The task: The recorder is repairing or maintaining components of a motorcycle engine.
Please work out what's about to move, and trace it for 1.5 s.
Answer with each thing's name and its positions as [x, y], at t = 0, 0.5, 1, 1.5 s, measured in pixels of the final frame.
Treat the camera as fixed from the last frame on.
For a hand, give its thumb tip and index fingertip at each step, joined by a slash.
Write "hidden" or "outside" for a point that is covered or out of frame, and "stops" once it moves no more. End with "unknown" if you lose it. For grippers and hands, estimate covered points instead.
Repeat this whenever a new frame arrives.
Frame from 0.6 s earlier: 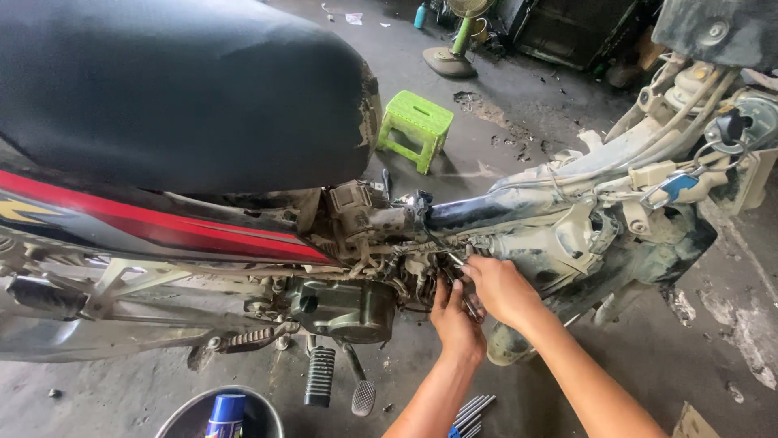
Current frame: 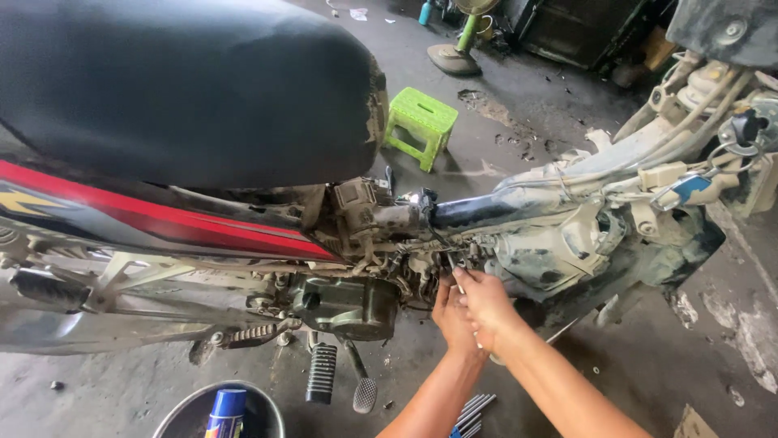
left hand: [455, 284]/[454, 271] [456, 278]/[458, 273] [459, 267]/[460, 274] [467, 264]/[469, 270]

